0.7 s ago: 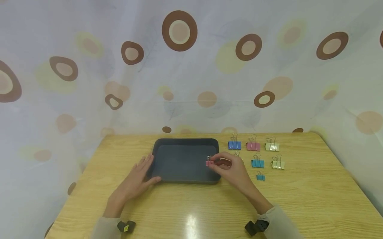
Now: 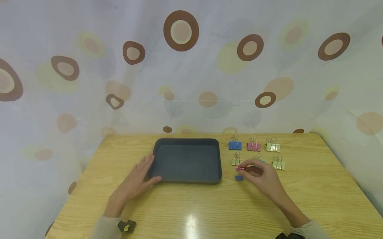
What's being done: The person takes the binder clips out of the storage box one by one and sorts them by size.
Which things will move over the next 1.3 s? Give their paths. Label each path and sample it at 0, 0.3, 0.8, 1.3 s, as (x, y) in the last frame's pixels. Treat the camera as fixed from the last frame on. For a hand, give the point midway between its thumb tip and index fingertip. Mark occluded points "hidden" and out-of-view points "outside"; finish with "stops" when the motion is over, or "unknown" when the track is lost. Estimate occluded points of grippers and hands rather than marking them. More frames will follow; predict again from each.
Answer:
small pink binder clip: (240, 169) (252, 172) (272, 175) (280, 178)
right hand: (241, 168) (254, 171) (274, 172) (282, 176)

